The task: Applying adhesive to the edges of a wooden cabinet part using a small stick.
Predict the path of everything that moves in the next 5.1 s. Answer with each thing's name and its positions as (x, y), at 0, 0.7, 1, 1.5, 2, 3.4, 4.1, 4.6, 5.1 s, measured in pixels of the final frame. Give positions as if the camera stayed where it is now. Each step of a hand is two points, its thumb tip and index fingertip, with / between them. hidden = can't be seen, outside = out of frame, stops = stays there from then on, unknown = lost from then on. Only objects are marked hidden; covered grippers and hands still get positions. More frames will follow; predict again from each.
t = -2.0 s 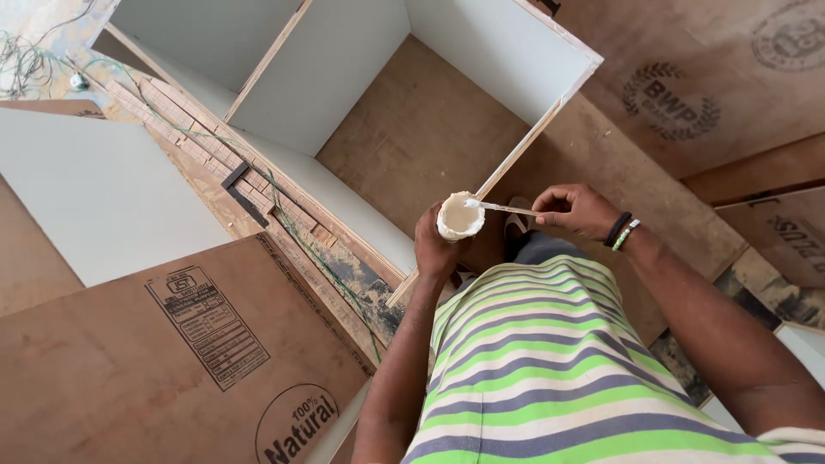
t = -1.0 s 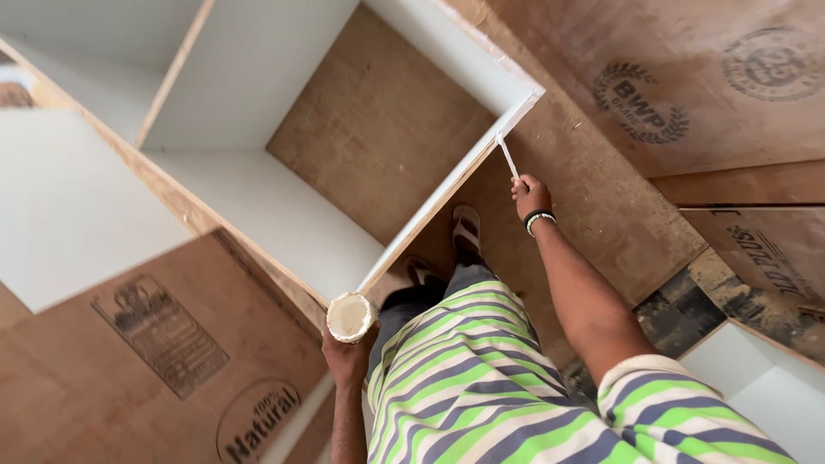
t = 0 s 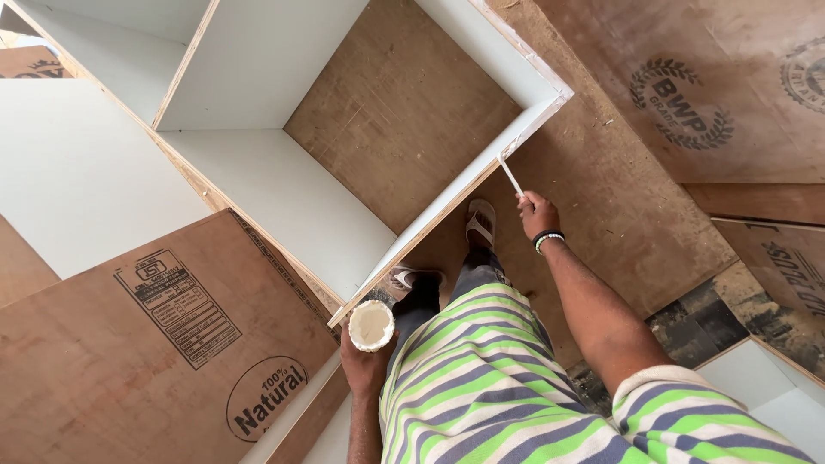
white plastic glue container: (371, 326) (383, 326) (387, 330) (387, 327) (385, 333) (387, 332) (348, 353) (278, 386) (295, 371)
small wooden glue stick: (512, 179) (535, 147) (513, 156) (526, 157) (495, 184) (467, 197) (478, 192) (446, 228) (461, 213)
left hand: (397, 331)/(363, 312) (408, 331)/(377, 312) (412, 337)/(378, 315) (415, 334)/(379, 313) (411, 340)/(377, 319) (414, 338)/(386, 320) (372, 358)/(347, 337) (300, 397)/(283, 375) (319, 379)/(298, 359)
right hand: (522, 196)/(519, 195) (540, 169)/(539, 168) (518, 177)/(521, 175) (528, 178)/(528, 180) (499, 200)/(503, 199) (483, 212)/(484, 212) (486, 213)/(488, 210) (451, 249)/(454, 249) (467, 229)/(468, 226)

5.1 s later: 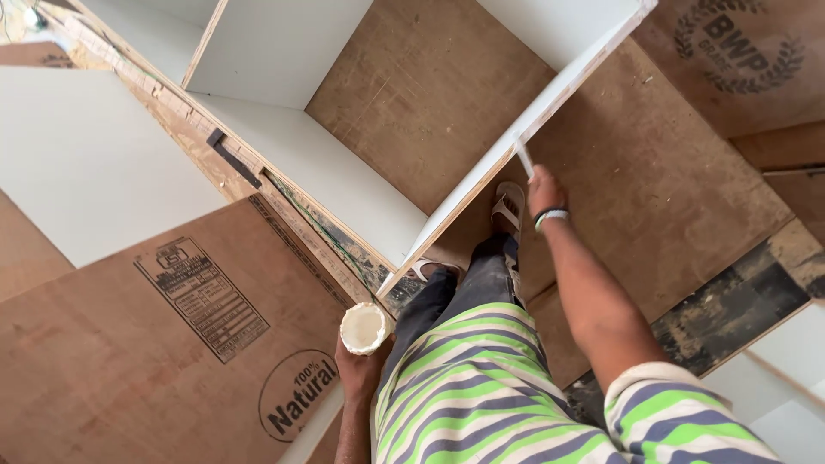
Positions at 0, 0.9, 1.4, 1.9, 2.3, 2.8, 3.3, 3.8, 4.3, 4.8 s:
white plastic glue container: (365, 329) (406, 296) (359, 282) (351, 296) (344, 295) (411, 279) (490, 248) (531, 254) (577, 282) (513, 315)
small wooden glue stick: (525, 159) (518, 171) (417, 281) (370, 292) (354, 300) (459, 284) (546, 262) (580, 276) (598, 302) (546, 318)
left hand: (393, 336)/(365, 316) (427, 305)/(397, 276) (363, 303)/(345, 267) (353, 316)/(330, 275) (349, 311)/(319, 277) (419, 299)/(387, 260) (492, 273)/(470, 225) (528, 283)/(513, 230) (577, 304)/(566, 260) (513, 337)/(500, 292)
right hand: (532, 175)/(532, 172) (523, 188)/(524, 181) (443, 291)/(442, 277) (383, 295)/(385, 291) (366, 302)/(367, 295) (488, 297)/(485, 285) (577, 284)/(571, 271) (601, 303)/(594, 285) (616, 327)/(611, 317) (565, 335)/(552, 321)

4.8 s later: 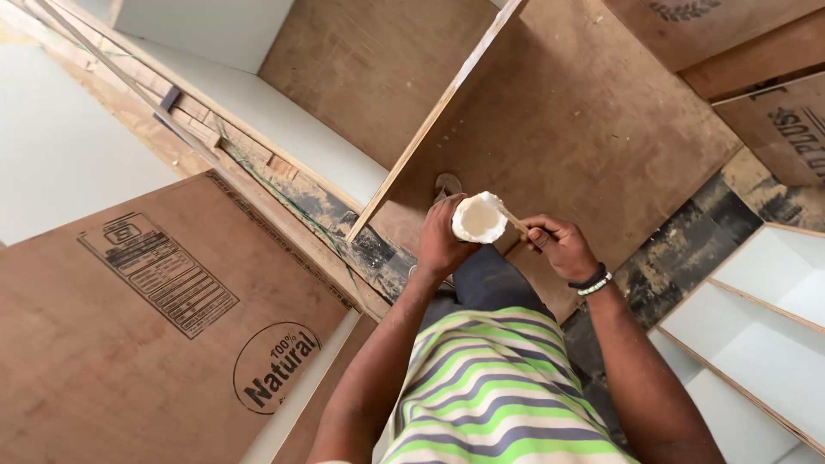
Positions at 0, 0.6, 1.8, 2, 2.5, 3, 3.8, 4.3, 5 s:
white plastic glue container: (480, 218) (458, 259) (407, 282) (298, 371) (370, 393) outside (444, 368) (483, 325) (495, 299)
small wooden glue stick: (513, 220) (506, 237) (546, 139) (534, 154) (492, 152) (510, 158) (478, 112) (468, 112) (467, 114)
left hand: (481, 241)/(464, 195) (474, 277)/(445, 242) (451, 298)/(401, 246) (379, 365)/(337, 320) (393, 387)/(369, 347) outside (483, 353)/(429, 336) (520, 308)/(455, 295) (535, 283)/(464, 266)
right hand: (532, 232)/(520, 225) (526, 262)/(509, 246) (552, 147)/(540, 145) (537, 159)/(526, 157) (496, 157)/(488, 155) (514, 166)/(505, 163) (482, 125)/(480, 124) (480, 128)/(485, 124) (481, 129)/(473, 132)

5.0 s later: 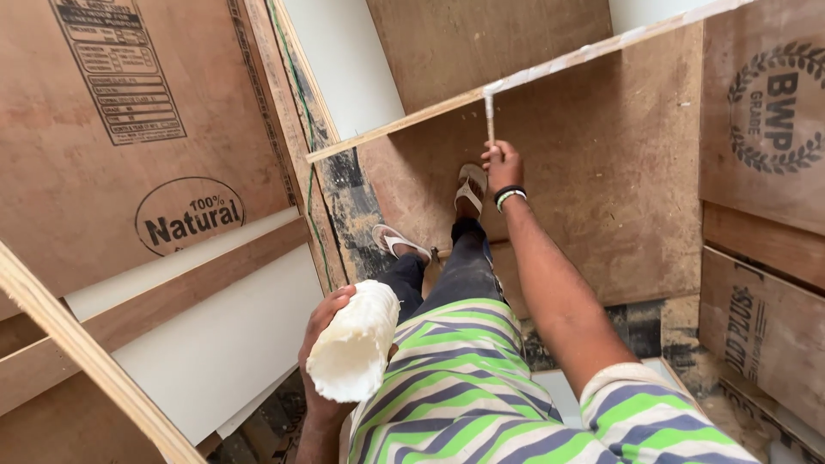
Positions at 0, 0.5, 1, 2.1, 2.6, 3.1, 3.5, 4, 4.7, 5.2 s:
white plastic glue container: (353, 343) (360, 340) (346, 344) (219, 296) (233, 231) (325, 231) (348, 224) (308, 171) (264, 150) (212, 203)
small wooden glue stick: (490, 122) (491, 113) (482, 127) (467, 128) (338, 192) (336, 251) (353, 229) (311, 208) (373, 181) (438, 145)
left hand: (398, 349)/(348, 298) (387, 342)/(350, 299) (382, 346)/(335, 303) (254, 306)/(224, 264) (252, 254)/(235, 204) (325, 251)/(319, 200) (346, 243)/(338, 188) (303, 191)/(303, 129) (261, 173)/(262, 116) (230, 217)/(213, 170)
right hand: (493, 146)/(484, 143) (491, 138)/(493, 138) (488, 152)/(491, 148) (461, 151)/(461, 146) (356, 221)/(355, 206) (361, 276)/(363, 254) (367, 237)/(368, 231) (320, 232)/(328, 224) (363, 209)/(366, 190) (434, 169)/(433, 164)

